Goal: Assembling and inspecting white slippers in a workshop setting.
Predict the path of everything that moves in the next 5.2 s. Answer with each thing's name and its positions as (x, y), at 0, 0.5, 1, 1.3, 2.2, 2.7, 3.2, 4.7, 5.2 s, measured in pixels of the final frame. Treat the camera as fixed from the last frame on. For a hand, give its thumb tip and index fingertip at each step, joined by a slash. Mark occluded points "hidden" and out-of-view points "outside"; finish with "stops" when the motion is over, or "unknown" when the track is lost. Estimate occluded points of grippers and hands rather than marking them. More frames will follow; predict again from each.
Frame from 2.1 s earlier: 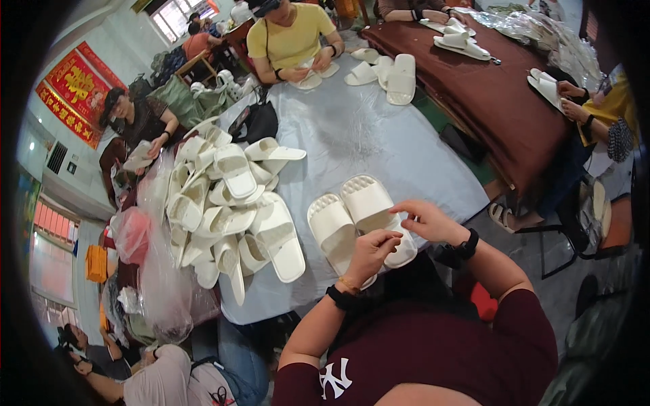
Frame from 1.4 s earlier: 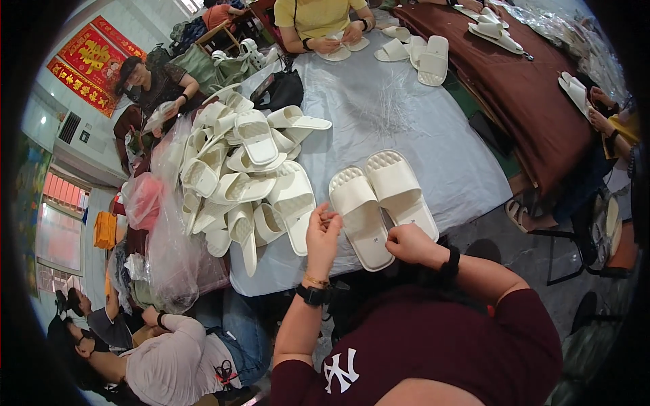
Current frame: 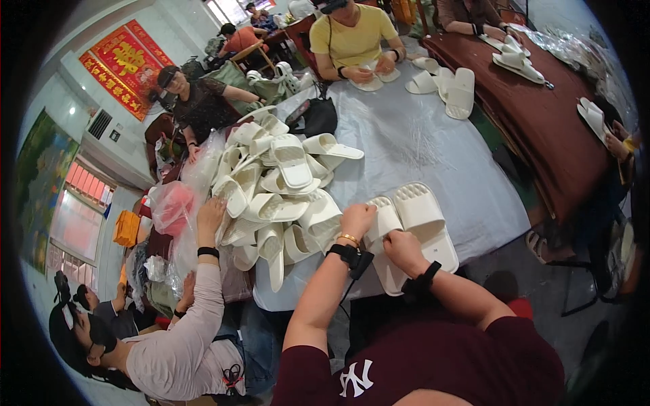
thin white plastic tie: hidden hidden hidden hidden (382, 194) (406, 191) hidden hidden hidden
left hand: (373, 207)/(367, 212) (370, 203)/(365, 200) (369, 206)/(358, 208) (366, 204)/(361, 205) (381, 178)/(383, 176) (404, 189)/(405, 189) (409, 195)/(411, 195) (412, 194)/(411, 194) (398, 189)/(402, 187)
right hand: (387, 239)/(390, 241) (387, 237)/(389, 239) (388, 235)/(389, 238) (386, 237)/(387, 238) (430, 259)/(431, 256) (427, 239)/(429, 237) (429, 236)/(430, 235) (418, 239)/(420, 230) (415, 238)/(417, 229)

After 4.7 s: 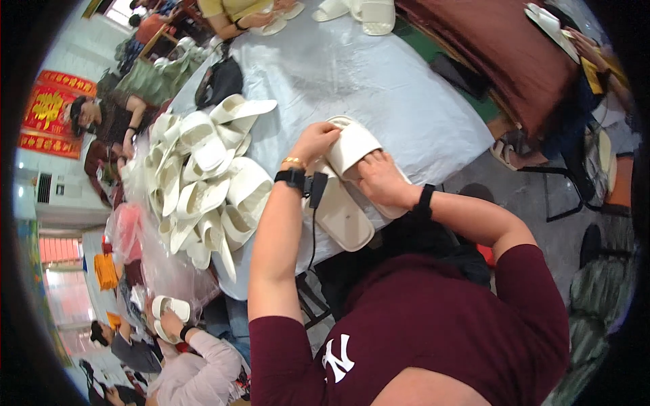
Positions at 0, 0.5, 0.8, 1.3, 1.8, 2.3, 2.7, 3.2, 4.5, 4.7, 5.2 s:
white slipper: (336, 206) (336, 206) (336, 206) (336, 206) (336, 206) (336, 206) (336, 206) (336, 206) (336, 206) (336, 206) (259, 221)
white slipper: (363, 161) (355, 159) (362, 167) (362, 167) (362, 167) (362, 167) (362, 167) (362, 167) (362, 167) (362, 167) (286, 174)
thin white plastic tie: hidden hidden (307, 135) (313, 136) (301, 149) (304, 140) (310, 142) (308, 141) (318, 136) (322, 134) (233, 136)
left hand: (338, 132)/(339, 133) (321, 131)/(325, 128) (300, 126)/(302, 121) (306, 136)/(308, 129) (276, 136)/(291, 122) (296, 138)/(302, 132) (305, 145)/(307, 145) (306, 146)/(308, 146) (320, 143)/(319, 143) (319, 143)/(317, 146) (229, 139)/(236, 142)
right hand: (359, 181)/(359, 170) (356, 180)/(355, 170) (364, 172)/(361, 169) (316, 143)/(312, 131) (306, 152)/(304, 151) (309, 139)/(310, 140) (313, 135)/(311, 137) (313, 140)/(310, 139) (323, 136)/(323, 138) (327, 128)/(327, 132) (385, 100)/(381, 100)

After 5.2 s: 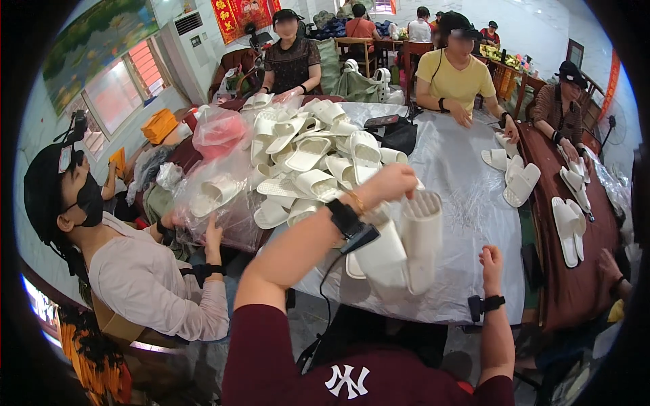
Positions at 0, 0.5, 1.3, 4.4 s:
white slipper: (384, 249) (304, 165) (288, 166) (288, 166)
white slipper: (421, 241) (292, 146) (282, 153) hidden
left hand: (414, 187)/(413, 192) (304, 86)/(291, 77) (374, 259)/(377, 231) (396, 287)/(395, 269)
right hand: (485, 250)/(484, 249) (490, 262)/(487, 263) (492, 266)/(489, 267) (570, 270)/(575, 256)

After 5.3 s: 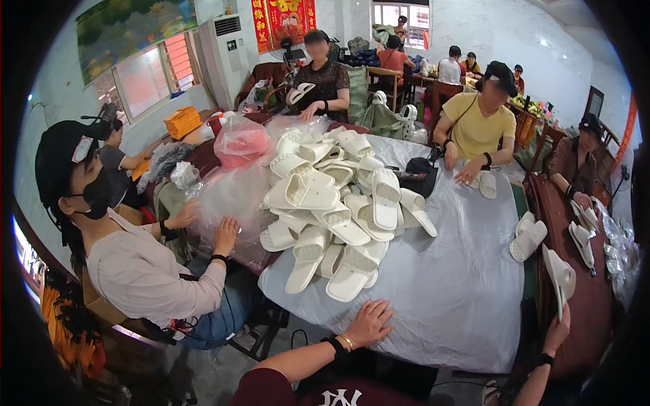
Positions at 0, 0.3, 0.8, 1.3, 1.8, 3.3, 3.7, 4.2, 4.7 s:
white slipper: (556, 282) (488, 290) (407, 313) (401, 308) (394, 310) (404, 307) stops
white slipper: (567, 279) (505, 285) (444, 305) (440, 300) (436, 312) stops
thin white plastic tie: hidden hidden hidden hidden hidden hidden (428, 371) (419, 353) (408, 333)
left hand: (391, 327)/(392, 311) (404, 325)/(403, 310) (401, 316)/(392, 292) (386, 307)/(386, 289) (377, 308)/(379, 291) (468, 305)/(464, 311) (418, 372)/(405, 372) (395, 362)/(380, 362) (402, 325)/(392, 332)
right hand: (560, 318)/(568, 304) (509, 328)/(517, 315) (440, 331)/(459, 311) (418, 332)/(440, 315) (472, 310)/(479, 305) (470, 288)/(470, 276) (471, 291)/(471, 277) (478, 299)/(480, 288) (416, 343)/(413, 348)

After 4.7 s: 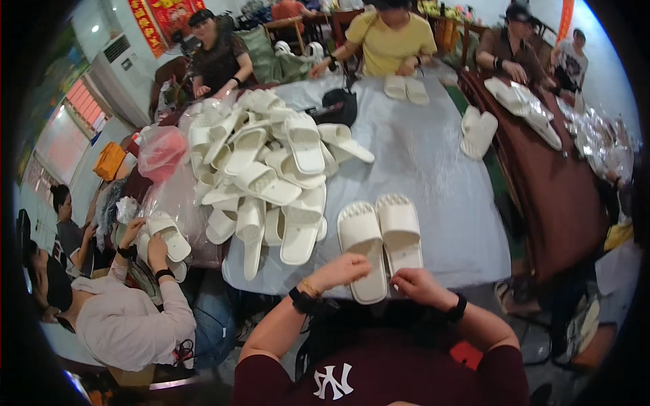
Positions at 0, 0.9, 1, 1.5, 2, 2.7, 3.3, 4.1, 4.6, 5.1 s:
thin white plastic tie: (382, 272) hidden hidden hidden (379, 200) (388, 202) hidden hidden (399, 207) (386, 204)
left hand: (371, 266)/(364, 276) (354, 215)/(345, 219) (356, 215)/(346, 218) (354, 198)/(352, 202) (371, 189)/(374, 194) (386, 196)/(386, 199) (391, 201)/(389, 203) (396, 207)/(397, 211) (387, 205)/(388, 208) (388, 210)/(389, 211)
right hand: (394, 280)/(394, 285) (359, 247)/(355, 244) (358, 249)/(353, 245) (363, 248)/(356, 248) (427, 262)/(424, 258) (394, 270)/(391, 267) (398, 251)/(394, 248) (395, 248)/(391, 244) (412, 214)/(410, 208) (392, 203)/(389, 199)

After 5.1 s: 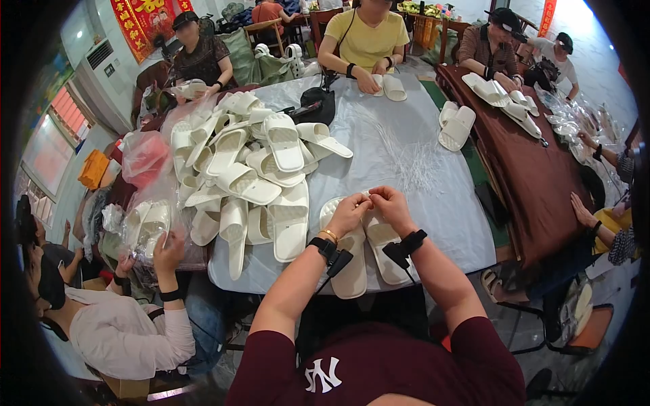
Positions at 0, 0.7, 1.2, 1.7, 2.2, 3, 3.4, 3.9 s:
left hand: (369, 203)/(370, 204) (360, 202)/(360, 192) (361, 203)/(359, 194) (362, 205)/(361, 196) stops
right hand: (372, 196)/(370, 193) (374, 198)/(371, 197) (373, 200)/(370, 198) (373, 202)/(370, 200) (374, 205)/(372, 204) stops

